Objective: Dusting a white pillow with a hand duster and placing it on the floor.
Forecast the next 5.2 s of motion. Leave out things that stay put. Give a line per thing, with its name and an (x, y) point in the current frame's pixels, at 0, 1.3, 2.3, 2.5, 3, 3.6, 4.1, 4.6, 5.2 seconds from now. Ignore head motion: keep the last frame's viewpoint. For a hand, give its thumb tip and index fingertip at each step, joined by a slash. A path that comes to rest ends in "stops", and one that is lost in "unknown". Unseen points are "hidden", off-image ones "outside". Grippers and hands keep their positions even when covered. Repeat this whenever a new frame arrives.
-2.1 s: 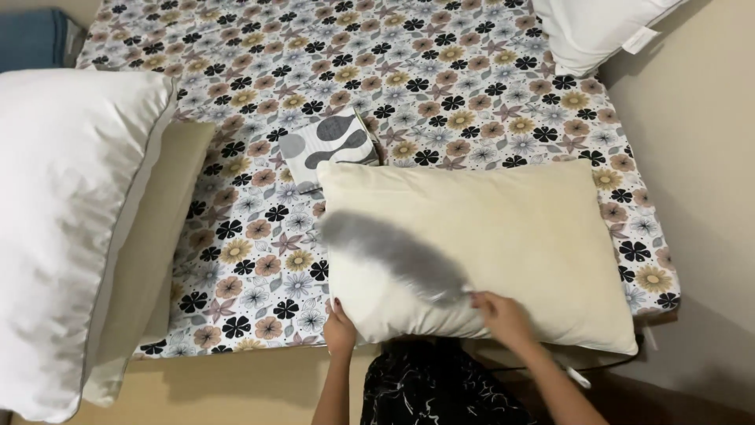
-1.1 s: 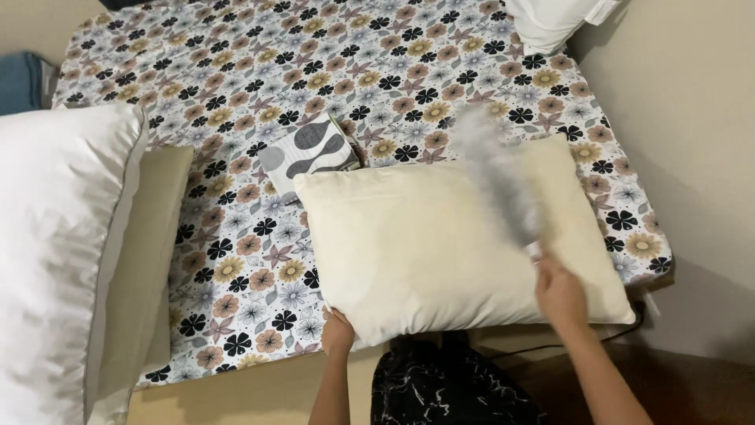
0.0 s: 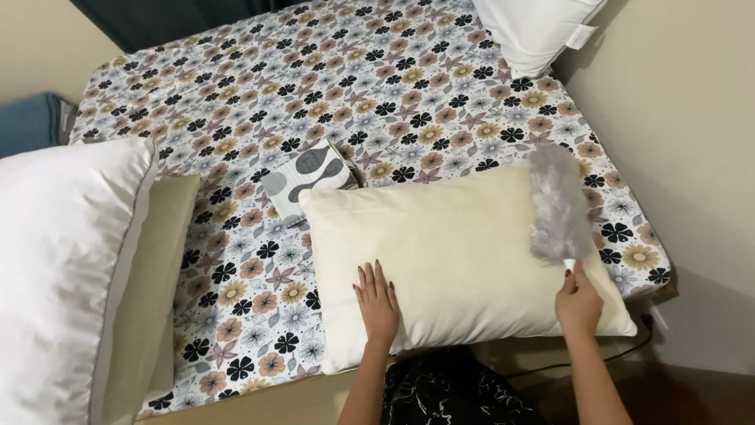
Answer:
gray fluffy hand duster: (559, 213) (483, 248) (447, 252) (365, 287) (340, 253) (361, 233) (375, 257) (365, 339) (386, 276)
cream-white pillow: (453, 262) (453, 262) (453, 262) (453, 262) (466, 271) (466, 264) (467, 259) (455, 257) (452, 249)
left hand: (390, 285)/(375, 263) (389, 286)/(373, 265) (369, 316)/(350, 298) (342, 327)/(321, 316) (342, 342)/(331, 341) (344, 368)/(332, 369) (335, 365)/(337, 364) (343, 355)/(322, 349) (368, 301)/(319, 300)
right hand: (570, 275)/(576, 263) (536, 323)/(532, 314) (476, 336)/(473, 320) (438, 338)/(431, 326) (402, 300)/(400, 289) (424, 287)/(416, 271) (440, 307)/(429, 290) (451, 348)/(436, 337) (462, 318)/(450, 303)

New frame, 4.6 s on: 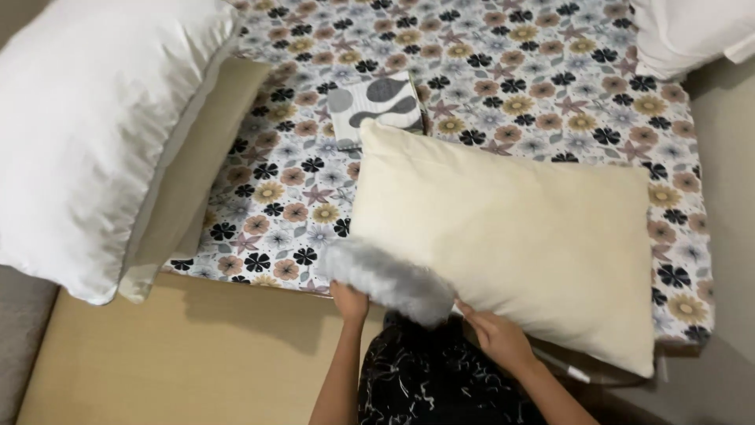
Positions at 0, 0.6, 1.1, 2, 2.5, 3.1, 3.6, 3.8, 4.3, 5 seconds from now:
gray fluffy hand duster: (395, 283) (435, 235) (486, 213) (609, 267) (596, 252) (609, 263) (621, 294) (516, 253) (560, 275) (530, 272)
cream-white pillow: (505, 242) (508, 232) (496, 228) (489, 218) (489, 215) (494, 215) (495, 217) (500, 218) (502, 221) (497, 229)
left hand: (362, 291)/(345, 278) (405, 252)/(358, 234) (399, 253)/(356, 233) (396, 251)/(354, 227) (396, 246)/(354, 224) (397, 252)/(359, 225) (396, 253)/(359, 227) (396, 253)/(360, 228) (390, 261)/(363, 239) (384, 270)/(358, 253)
right hand: (475, 322)/(463, 306) (495, 299)/(488, 281) (491, 302)/(493, 293) (557, 331)/(571, 326) (544, 330)/(549, 325) (578, 344)/(592, 337) (562, 347)/(563, 345) (516, 347)/(529, 330) (539, 363)/(545, 352) (521, 365)/(530, 351)

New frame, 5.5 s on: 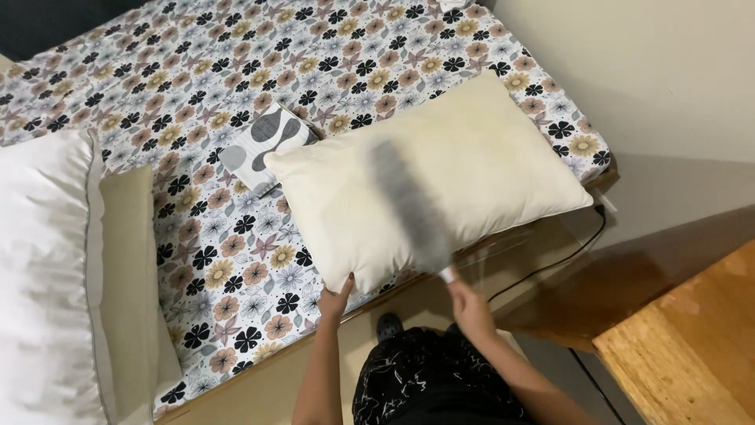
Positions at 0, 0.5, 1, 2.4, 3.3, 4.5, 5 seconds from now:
gray fluffy hand duster: (413, 213) (478, 183) (571, 208) (477, 172) (421, 208) (573, 200) (541, 187)
left hand: (354, 278)/(331, 278) (327, 271)/(334, 275) (305, 258)/(324, 263) (336, 289)/(335, 302) (337, 282)/(336, 294) (403, 225)/(398, 228) (418, 236)/(411, 242)
right hand: (454, 293)/(449, 288) (477, 272)/(475, 264) (534, 254)/(541, 249) (487, 250)/(487, 244) (479, 280)/(475, 272) (545, 259)/(553, 250) (530, 253)/(533, 244)

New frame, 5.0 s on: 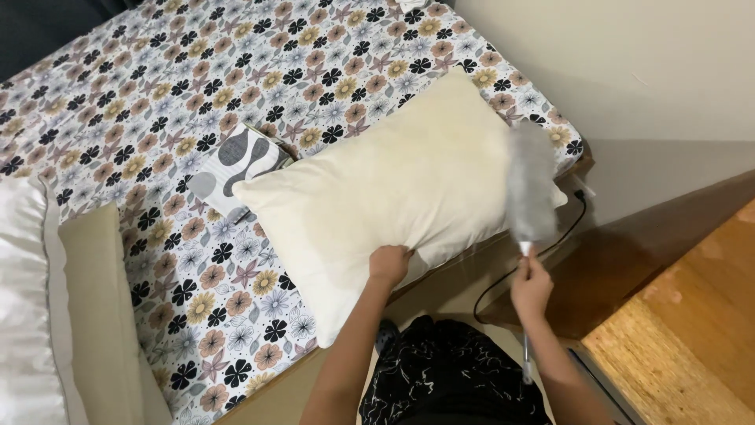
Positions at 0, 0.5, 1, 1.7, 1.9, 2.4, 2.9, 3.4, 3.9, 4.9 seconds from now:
gray fluffy hand duster: (530, 191) (517, 173) (437, 170) (424, 163) (466, 137) (449, 162) (363, 203) (362, 214) (348, 230) (302, 155)
cream-white pillow: (399, 201) (399, 203) (398, 207) (401, 212) (402, 214) (397, 216) (402, 212) (402, 206) (394, 202) (389, 195)
left hand: (412, 251)/(405, 257) (405, 276)/(402, 281) (409, 278)/(406, 285) (418, 293)/(414, 298) (418, 294)/(413, 299) (375, 292)/(374, 293) (321, 315)/(311, 336) (312, 331)/(324, 335) (302, 371)/(324, 355) (305, 279)/(297, 280)
right hand: (525, 258)/(527, 248) (517, 250)/(523, 237) (479, 251)/(474, 244) (486, 210)/(482, 209) (487, 206)/(486, 208) (471, 230)/(473, 216) (413, 275)/(408, 273) (418, 288)/(410, 282) (412, 296)/(400, 284) (361, 194)/(357, 189)

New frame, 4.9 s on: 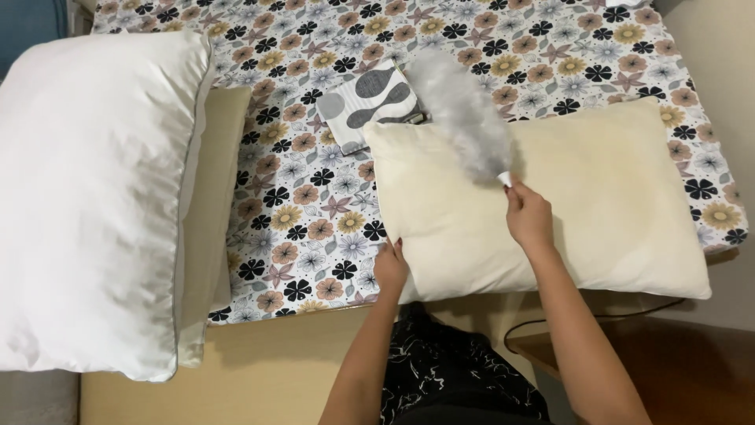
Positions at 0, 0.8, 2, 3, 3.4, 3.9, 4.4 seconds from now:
gray fluffy hand duster: (467, 125) (634, 141) (689, 210) (745, 147) (697, 113) (572, 62) (503, 81)
cream-white pillow: (537, 203) (528, 197) (522, 194) (522, 192) (536, 208) (553, 187) (564, 177)
left hand: (401, 242)/(390, 239) (391, 242)/(387, 242) (384, 237)/(384, 242) (377, 225)/(377, 230) (372, 200)/(360, 204) (388, 204)/(376, 215) (390, 210)/(379, 217)
right hand: (511, 191)/(506, 183) (623, 207)/(629, 200) (620, 283)/(639, 271) (690, 233)/(713, 222) (700, 205)/(710, 189) (636, 111)/(630, 97) (576, 106)/(568, 88)

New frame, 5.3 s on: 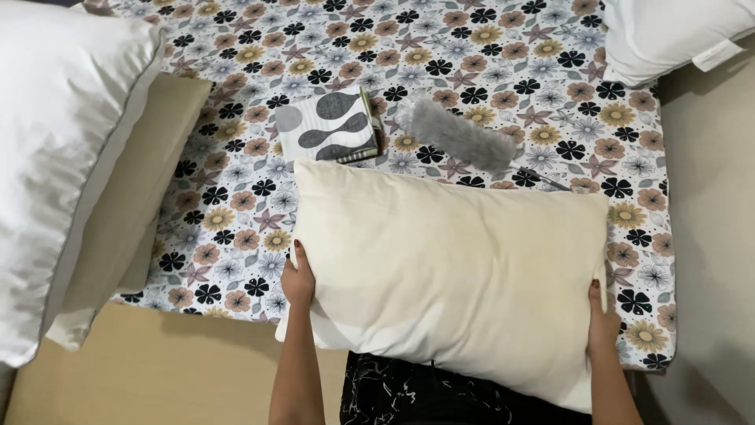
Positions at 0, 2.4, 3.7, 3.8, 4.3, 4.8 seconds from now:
cream-white pillow: (446, 279) outside outside outside outside outside
left hand: (300, 244)/(300, 259) outside outside outside outside outside
right hand: (593, 287)/(596, 288) outside outside outside outside (186, 96)/(203, 65)

